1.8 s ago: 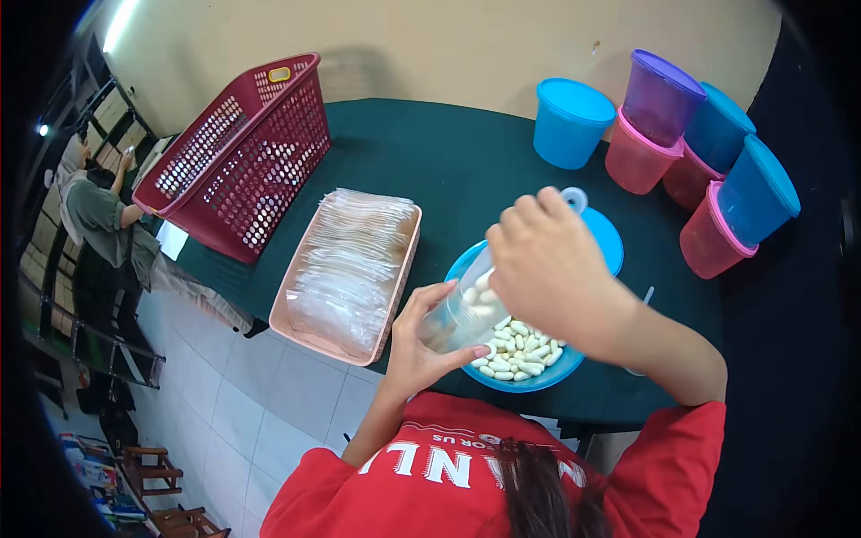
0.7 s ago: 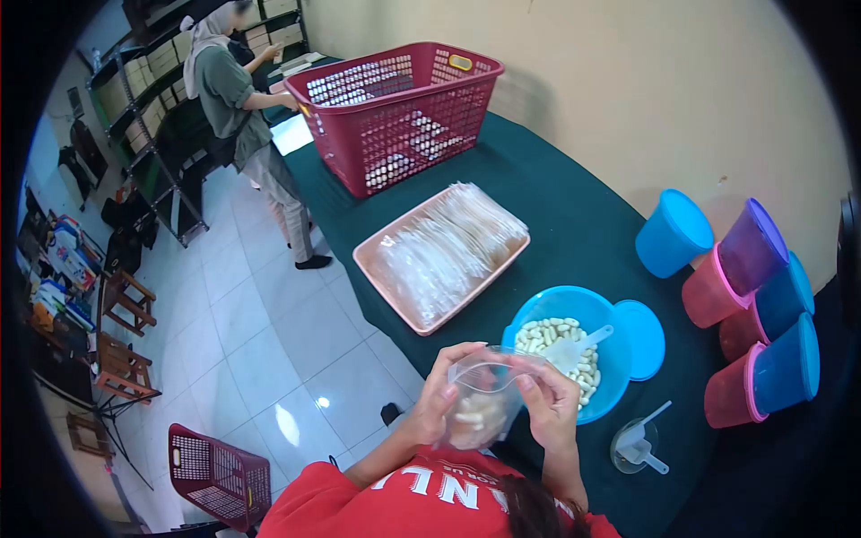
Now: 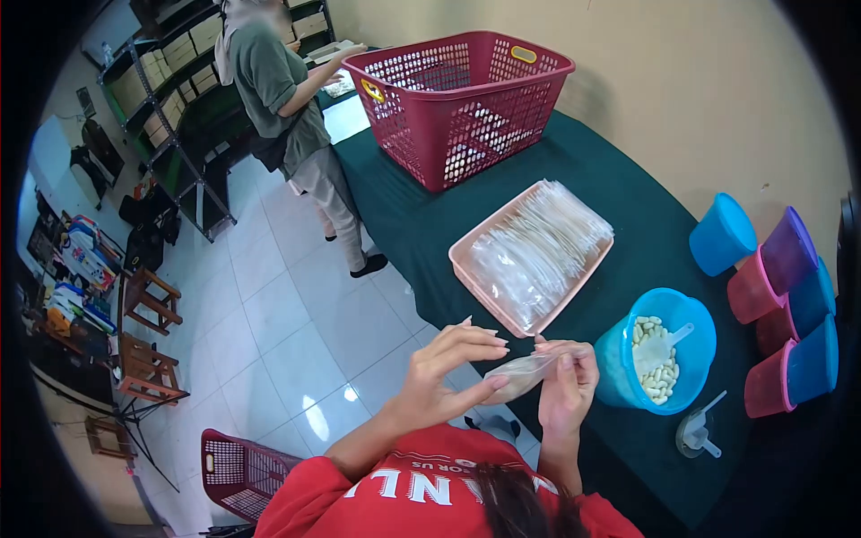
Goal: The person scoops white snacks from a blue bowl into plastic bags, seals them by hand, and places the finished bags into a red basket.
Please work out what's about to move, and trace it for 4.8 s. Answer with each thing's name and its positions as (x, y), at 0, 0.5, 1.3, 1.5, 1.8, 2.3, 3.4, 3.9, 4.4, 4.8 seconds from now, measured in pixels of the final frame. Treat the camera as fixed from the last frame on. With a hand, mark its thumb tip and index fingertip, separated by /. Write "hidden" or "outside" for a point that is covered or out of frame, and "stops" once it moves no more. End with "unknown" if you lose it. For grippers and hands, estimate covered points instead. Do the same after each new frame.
clear zip bag of white snacks: (519, 375) (468, 323) (500, 213) (496, 206) (451, 158) (419, 149) (415, 89) hidden hidden hidden
left hand: (499, 379)/(503, 359) (456, 305)/(456, 295) (494, 207)/(499, 196) (478, 206)/(486, 195) (435, 154)/(437, 147) (416, 152)/(417, 144) (387, 184)/(394, 187) (447, 274)/(459, 277) (500, 286)/(515, 279) (526, 278)/(531, 272)
right hand: (559, 358)/(551, 353) (496, 301)/(491, 297) (505, 209)/(510, 202) (506, 225)/(511, 216) (476, 168)/(483, 162) (429, 163)/(435, 157) (442, 110)/(457, 97) (466, 302)/(489, 315) (471, 349)/(491, 355) (486, 405)/(501, 404)

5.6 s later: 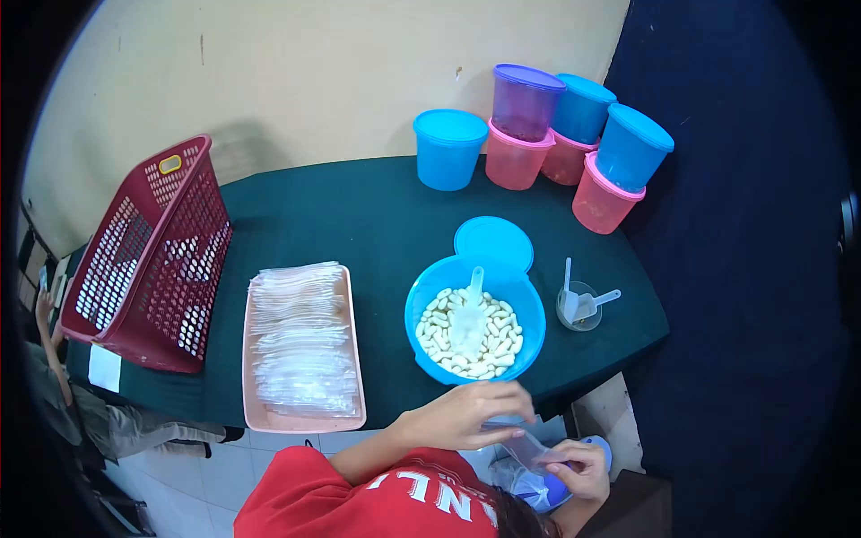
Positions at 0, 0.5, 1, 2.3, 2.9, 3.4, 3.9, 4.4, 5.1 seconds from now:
translucent plastic scoop: (470, 319) (470, 319) (470, 319) (470, 319) (470, 319) (466, 305) (436, 306) (481, 337) (436, 301)
clear zip bag of white snacks: (525, 447) (561, 302) (469, 304) (474, 306) (426, 340) (412, 371) (416, 366) (413, 363) (405, 339)
left hand: (514, 438)/(525, 429) (550, 393)/(556, 362) (470, 343)/(463, 327) (489, 328)/(424, 279) (447, 369)/(412, 312) (439, 411)/(406, 348) (443, 399)/(411, 341) (438, 393)/(407, 333) (426, 339)/(396, 300)
right hand: (544, 471)/(544, 464) (542, 380)/(567, 385) (517, 339)/(504, 321) (505, 304)/(495, 277) (479, 286)/(469, 267) (482, 307)/(476, 295) (452, 299)/(442, 290) (503, 333)/(485, 326) (444, 291)/(431, 290)

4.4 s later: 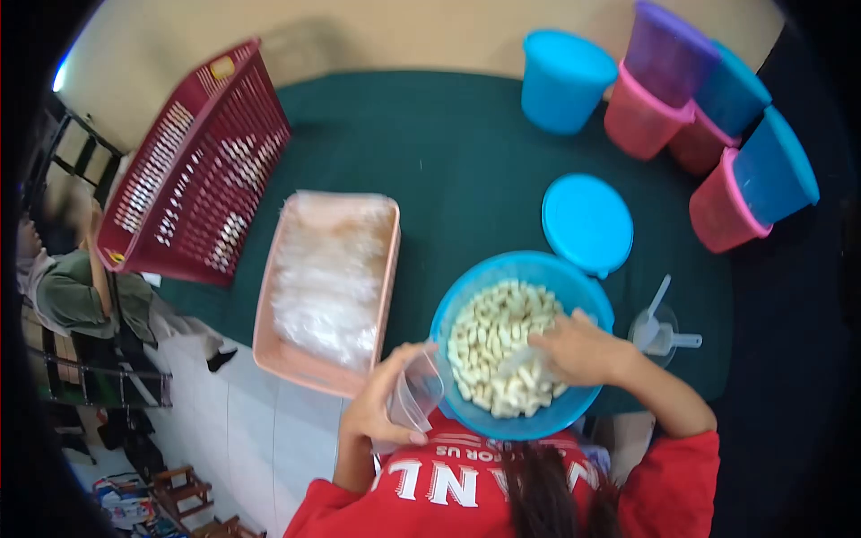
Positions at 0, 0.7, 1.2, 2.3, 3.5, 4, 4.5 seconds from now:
translucent plastic scoop: (525, 359) (487, 294) (540, 347) (636, 309) (527, 273) (525, 335) (541, 325)
clear zip bag of white snacks: (416, 391) (417, 358) (423, 358) (528, 347) (459, 315) (453, 315) (469, 293)
left hand: (426, 444)/(427, 343) (439, 376)/(426, 296) (446, 378)/(422, 297) (534, 380)/(526, 310) (480, 354)/(451, 269) (471, 354)/(424, 271) (505, 325)/(429, 258)
right hand: (552, 365)/(536, 345) (502, 285)/(486, 278) (547, 348)/(547, 333) (670, 297)/(647, 296) (556, 294)/(544, 262) (540, 352)/(524, 333) (569, 323)/(554, 318)

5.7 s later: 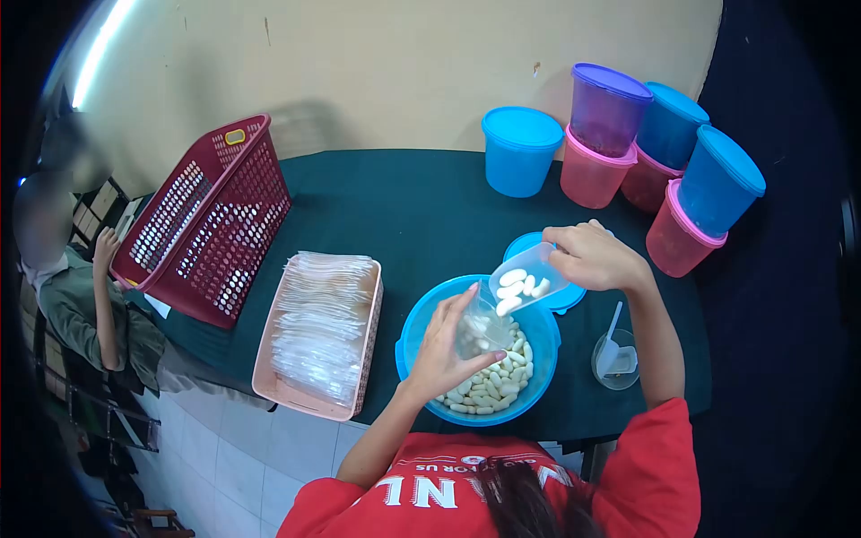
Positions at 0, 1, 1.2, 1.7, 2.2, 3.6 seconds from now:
translucent plastic scoop: (530, 278) (497, 322) stops
clear zip bag of white snacks: (480, 327) (453, 319) (443, 322) (507, 373) (476, 448) (214, 487)
left hand: (501, 357)/(474, 285) (431, 339)/(454, 276) (383, 300)/(443, 277) (487, 349)/(500, 338) (448, 452)/(452, 434) (213, 486)/(209, 483)
right hand: (555, 258)/(559, 264) (495, 352)/(496, 293) (481, 371)/(475, 326) (520, 390)/(519, 347) (511, 421)/(492, 413) (212, 488)/(208, 481)

